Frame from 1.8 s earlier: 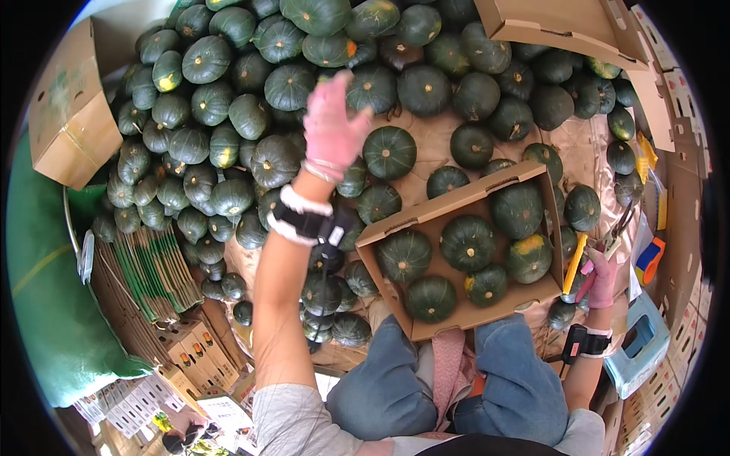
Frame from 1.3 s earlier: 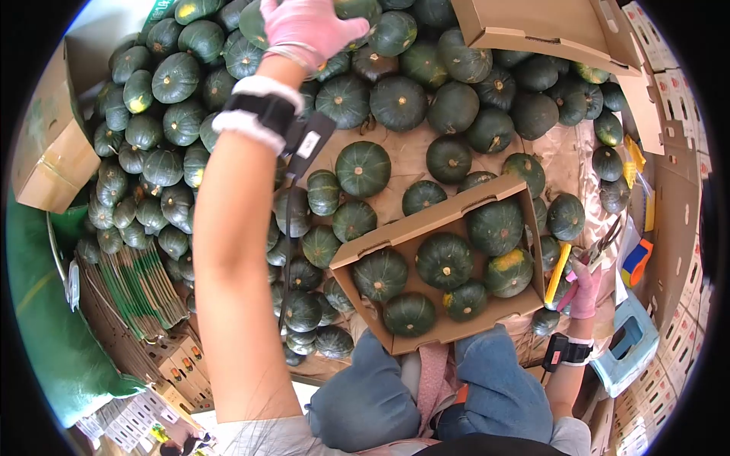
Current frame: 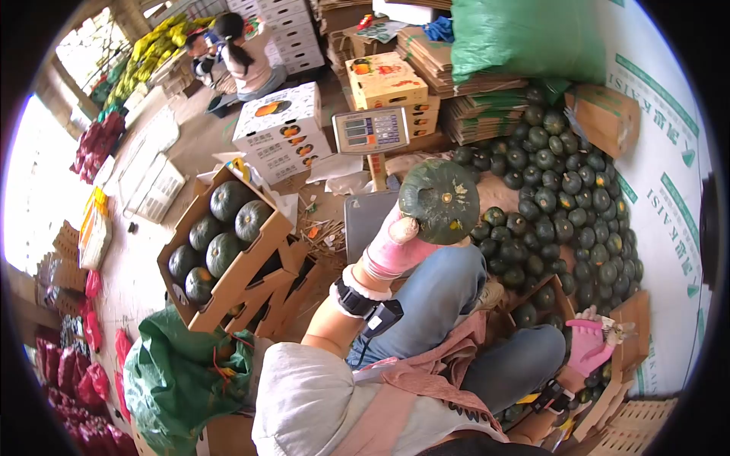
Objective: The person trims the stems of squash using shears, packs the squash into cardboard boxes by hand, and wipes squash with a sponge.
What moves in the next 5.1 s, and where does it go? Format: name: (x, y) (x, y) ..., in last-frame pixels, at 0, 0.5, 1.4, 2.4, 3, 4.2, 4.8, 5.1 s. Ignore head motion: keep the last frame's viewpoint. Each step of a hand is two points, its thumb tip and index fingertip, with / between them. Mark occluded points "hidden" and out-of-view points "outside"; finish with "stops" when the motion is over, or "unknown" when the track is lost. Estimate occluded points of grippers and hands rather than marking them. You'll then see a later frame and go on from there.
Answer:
green squash with yellow spot: (439, 202) (218, 243) hidden (189, 326) (291, 306) hidden hidden hidden
red-handled pruning shears: (605, 328) (569, 289) (532, 250) hidden hidden hidden hidden hidden
left hand: (412, 225)/(448, 173) (240, 277)/(192, 223) unknown
right hand: (613, 332)/(597, 311) (577, 276)/(564, 281) (529, 236)/(529, 254) (475, 284)/(478, 290) (364, 266)/(358, 245) unknown

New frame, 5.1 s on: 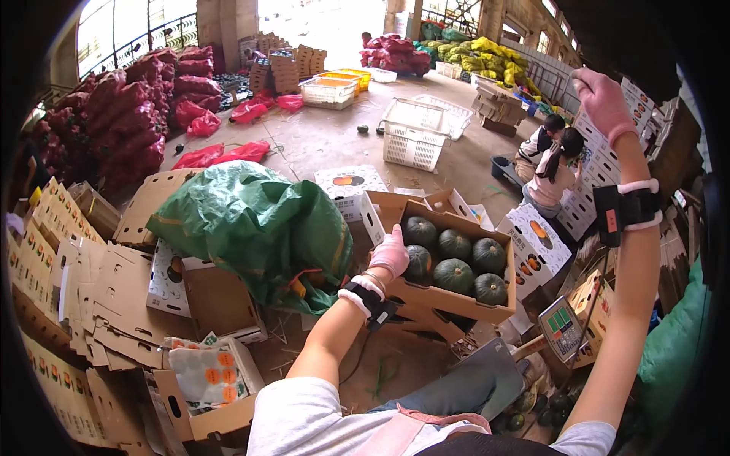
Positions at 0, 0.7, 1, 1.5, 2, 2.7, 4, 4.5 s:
cardboard box of six squash: hidden hidden hidden outside outside outside (486, 394) (486, 394)
left hand: (402, 248)/(394, 227) (405, 243)/(392, 221) (480, 311)/(490, 288) outside outside outside (439, 361)/(411, 357) (410, 387)/(409, 390)
right hand: (574, 79)/(574, 73) (618, 332)/(622, 315) outside outside outside outside unknown

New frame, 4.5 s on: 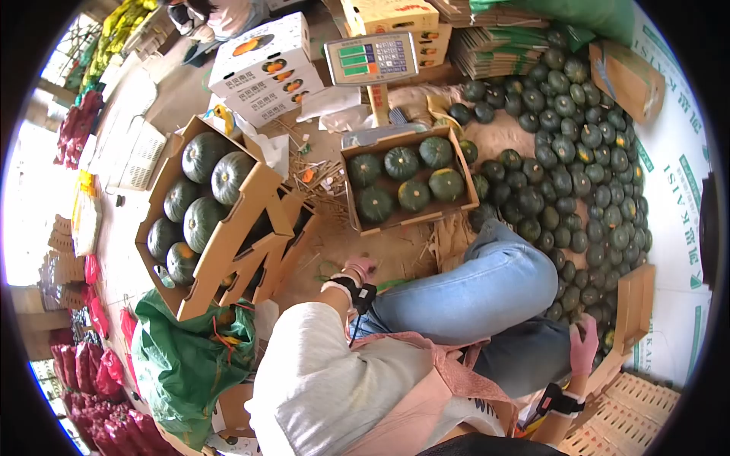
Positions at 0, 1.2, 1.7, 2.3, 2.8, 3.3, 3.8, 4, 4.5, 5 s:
cardboard box of six squash: (408, 179) (407, 185) (399, 187) (404, 183) (433, 108) (166, 129) (167, 203) (171, 201) hidden hidden
left hand: (366, 252)/(370, 252) (396, 225)/(399, 225) (372, 219)/(379, 221) (373, 218)/(378, 215) (393, 160)/(400, 151) (149, 233)/(151, 188) (132, 275)/(148, 251) (137, 266)/(148, 246) (490, 207)/(486, 192) (589, 257)/(592, 261)
right hand: (575, 327)/(583, 314) (584, 332)/(585, 323) (588, 328)/(587, 321) (586, 334)/(586, 329) (584, 313)/(583, 309) (577, 286)/(578, 285) (574, 278)/(576, 279) (574, 279)/(576, 279) (594, 290)/(594, 286) (497, 416)/(499, 416)

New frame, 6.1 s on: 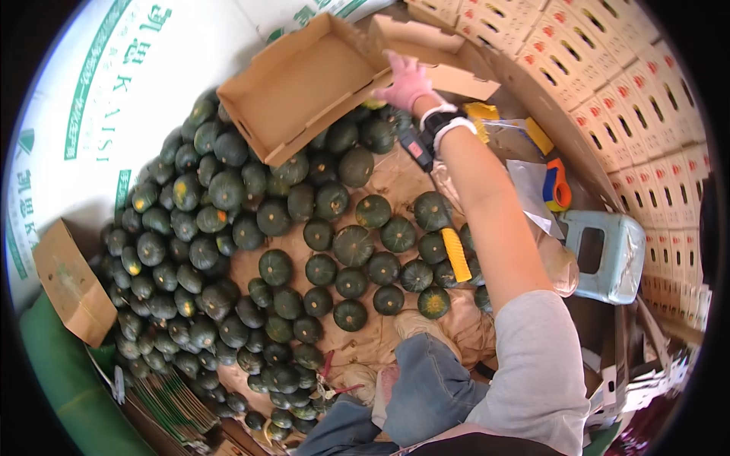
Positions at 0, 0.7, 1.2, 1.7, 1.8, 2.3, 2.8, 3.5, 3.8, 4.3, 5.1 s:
red-handled pruning shears: (327, 385) (327, 385) (327, 385) hidden hidden hidden hidden (325, 373) (342, 365) (398, 392) (383, 180)
open cardboard tray box: (303, 87) (311, 178) (290, 315) stops
dark green squash: (469, 159) (469, 159) (469, 159) (473, 156) (472, 156) (440, 184) (280, 300) (286, 293) stops
left hand: (275, 451)/(265, 445) outside/(297, 449) (324, 382)/(306, 353) (325, 359)/(313, 337) (324, 359)/(313, 338) (337, 356)/(321, 325) (289, 305)/(274, 294) (343, 387)/(340, 384) (350, 389)/(352, 382) (379, 397)/(383, 386) (310, 346)/(301, 331)
right hand: (377, 93)/(388, 56) (382, 202)/(372, 199) (395, 303)/(381, 281) (480, 168)/(485, 153) (474, 163)/(476, 153) (437, 190)/(452, 171) (416, 320)/(413, 301) (418, 334)/(411, 317) (385, 349)/(382, 334) (404, 402)/(405, 392) (378, 199)/(395, 197)

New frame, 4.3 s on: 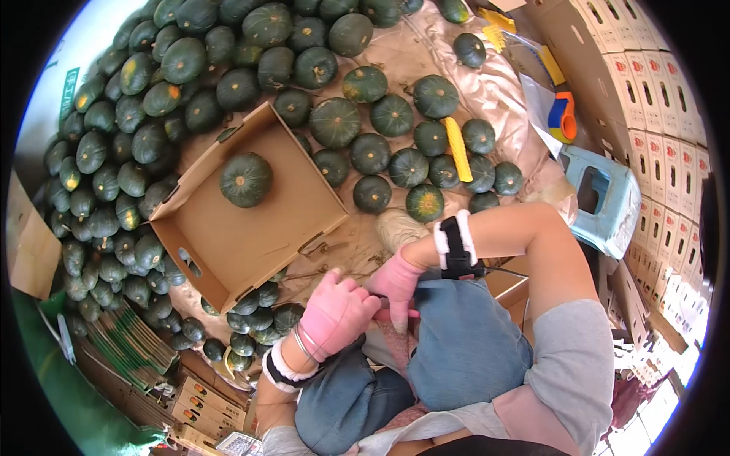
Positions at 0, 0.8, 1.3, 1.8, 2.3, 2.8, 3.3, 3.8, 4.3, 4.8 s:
red-handled pruning shears: (388, 313) (382, 48) (351, 33) (277, 65) (268, 118) (300, 185) (331, 161) (306, 18) (256, 33) (285, 35)
dark green squash: (315, 67) (315, 67) (315, 67) (315, 67) (334, 175) (295, 179) (313, 158) (222, 231) stops
left hand: (367, 321)/(372, 305) (276, 247)/(264, 226) (282, 246)/(274, 224) (284, 251)/(275, 230) (245, 180)/(289, 156) (217, 202)/(252, 164) (242, 173)/(263, 146) (232, 236)/(205, 218) (222, 242)/(210, 228) (218, 247)/(208, 230)
right hand: (398, 327)/(398, 314) (373, 73)/(392, 76) (352, 70)/(367, 51) (326, 82)/(320, 55) (328, 168)/(323, 128) (361, 203)/(352, 160) (376, 184)/(378, 165) (311, 58)/(329, 49) (268, 60)/(288, 56) (290, 72)/(313, 60)

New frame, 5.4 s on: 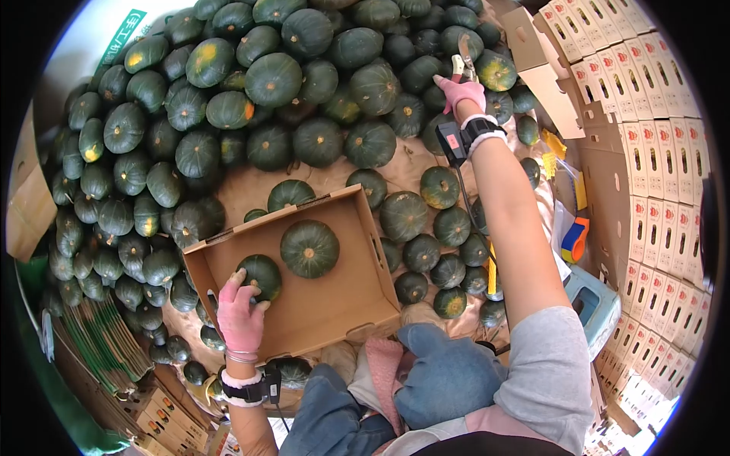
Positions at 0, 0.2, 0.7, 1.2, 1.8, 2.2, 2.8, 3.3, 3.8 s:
red-handled pruning shears: (461, 68) (462, 69) (480, 89) (450, 72) (348, 293) (503, 89) (495, 87) (410, 195) (351, 261)
dark green squash: (436, 98) (436, 98) (436, 98) (434, 106) (330, 310) (349, 301) (335, 290) stops
dark green squash: (475, 113) (475, 113) (475, 113) (475, 113) (475, 113) (471, 110) (473, 109) (310, 314) (260, 304)
left hand: (262, 304)/(254, 292) (265, 304)/(256, 291) (263, 304)/(253, 291) (265, 312)/(252, 295) (324, 295)/(349, 281) (355, 317)/(343, 277) (328, 315)/(320, 289) (301, 326)/(301, 290) (261, 311)/(264, 271)
right hand: (441, 79)/(453, 98) (439, 93)/(450, 102) (452, 107)/(467, 110) (434, 103)/(464, 94) (364, 305)/(354, 267) (471, 105)/(492, 104) (468, 114)/(480, 109) (403, 253)/(387, 219) (358, 297)/(342, 244)

